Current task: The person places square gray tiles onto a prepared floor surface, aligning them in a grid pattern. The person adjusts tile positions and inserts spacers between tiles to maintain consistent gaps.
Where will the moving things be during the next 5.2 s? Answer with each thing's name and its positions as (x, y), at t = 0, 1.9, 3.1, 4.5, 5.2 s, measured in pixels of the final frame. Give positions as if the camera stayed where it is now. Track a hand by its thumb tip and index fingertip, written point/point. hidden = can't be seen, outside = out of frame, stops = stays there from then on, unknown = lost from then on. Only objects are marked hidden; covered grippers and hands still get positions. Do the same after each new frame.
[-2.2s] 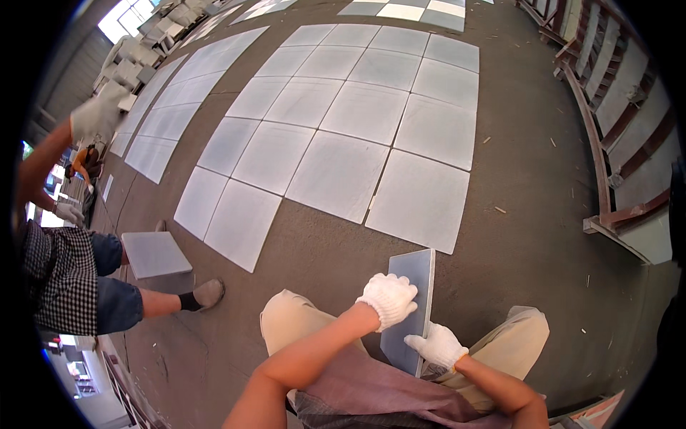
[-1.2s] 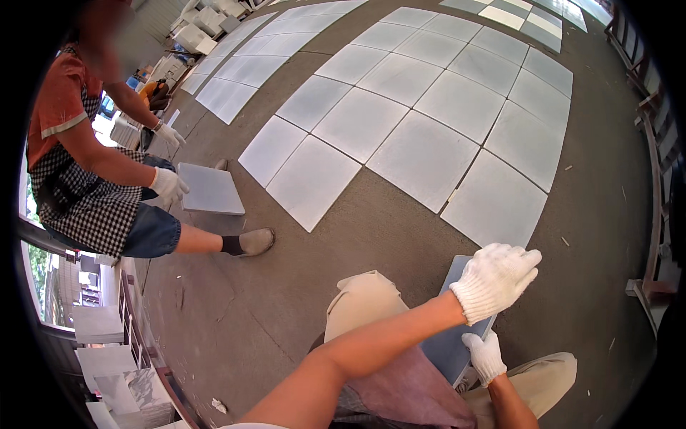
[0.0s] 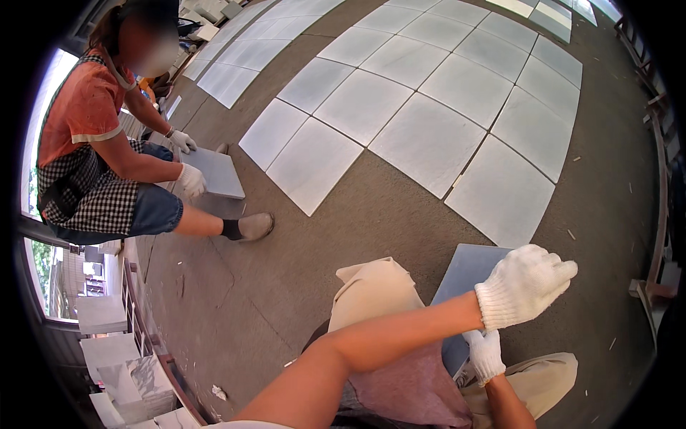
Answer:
square gray tile with dark veins: (465, 292) (484, 280) (454, 290) (461, 300) (463, 301)
left hand: (562, 280)/(560, 275) (443, 236)/(433, 246) (420, 264)/(408, 268) (426, 279)/(413, 282) (427, 282)/(414, 285)
right hand: (466, 326)/(467, 320) (508, 311)/(504, 301) (476, 315)/(487, 325) (495, 319)/(494, 331) (501, 318)/(494, 330)

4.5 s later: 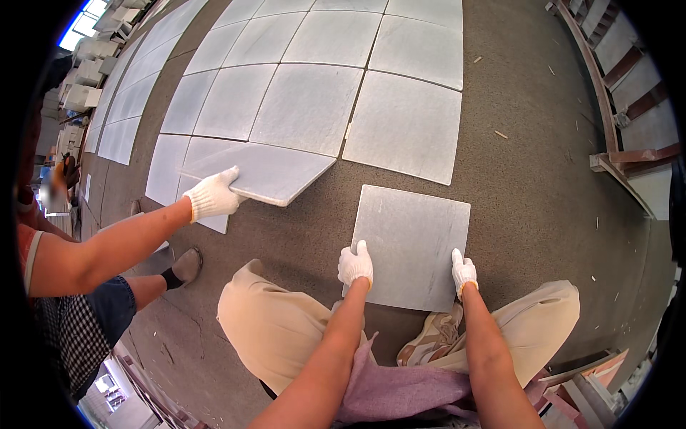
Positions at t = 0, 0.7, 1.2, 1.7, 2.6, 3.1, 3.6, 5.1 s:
square gray tile with dark veins: (409, 247) (411, 248) (393, 243) (386, 237) (397, 234) (402, 241) (406, 253) (518, 213)
left hand: (362, 243)/(353, 251) (364, 245)/(354, 254) (343, 236)/(336, 244) (333, 228)/(326, 237) (351, 234)/(345, 244) (353, 240)/(346, 243) (409, 230)/(396, 227) (381, 204)/(372, 197)
right hand: (455, 251)/(461, 260) (461, 247)/(461, 260) (433, 253)/(440, 259) (425, 249)/(432, 251) (448, 240)/(452, 249) (444, 258)/(438, 251) (423, 269)/(420, 259) (522, 231)/(516, 224)

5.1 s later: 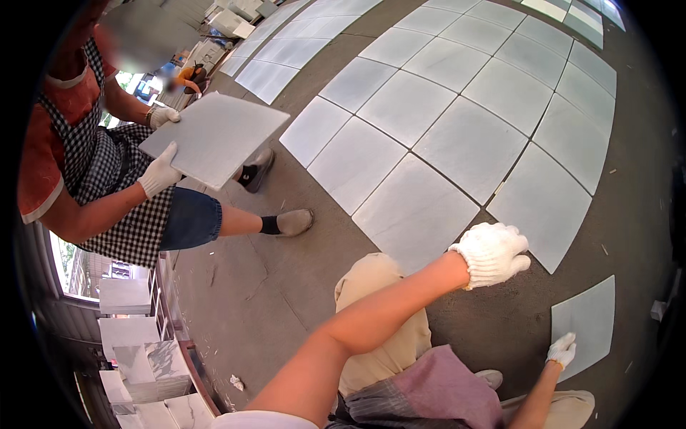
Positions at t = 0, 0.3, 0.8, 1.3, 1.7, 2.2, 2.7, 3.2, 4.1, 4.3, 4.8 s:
plain square gray tile: (214, 137) (214, 137) (214, 137) (396, 219) (569, 257) (553, 302) (531, 286) (502, 287) (498, 281) stops
left hand: (525, 262)/(517, 254) (537, 259)/(532, 255) (524, 369)/(546, 350) (518, 303)/(531, 281) (519, 338)/(527, 320) (505, 255)/(497, 236) (482, 256)/(473, 257) (459, 264)/(446, 260) (456, 254)/(441, 247) stops
right hand: (578, 342)/(577, 334) (600, 305)/(597, 299) (407, 230)/(363, 245) (438, 249)/(426, 236) (538, 300)/(538, 287) (546, 345)/(545, 328) (535, 326)/(538, 320) (517, 309)/(518, 315) (514, 302)/(514, 310) stops

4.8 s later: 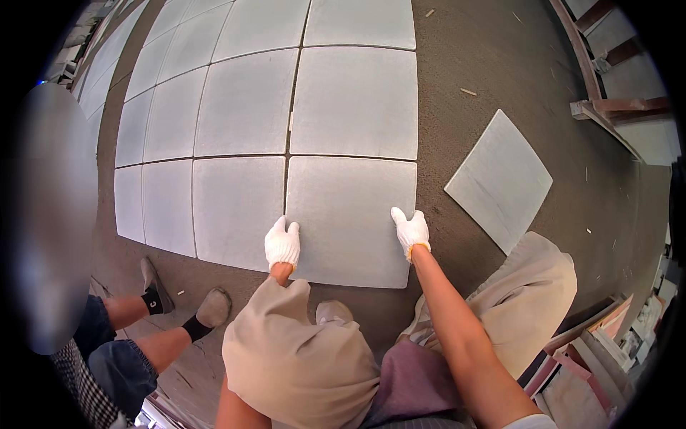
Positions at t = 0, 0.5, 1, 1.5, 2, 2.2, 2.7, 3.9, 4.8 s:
left hand: (294, 223)/(285, 220) (285, 246)/(278, 238) (292, 262)/(283, 253) (293, 257)/(286, 245) (295, 249)/(286, 239) stops
right hand: (395, 210)/(412, 215) (395, 211)/(415, 215) (396, 219)/(420, 221) (397, 221)/(420, 223) stops

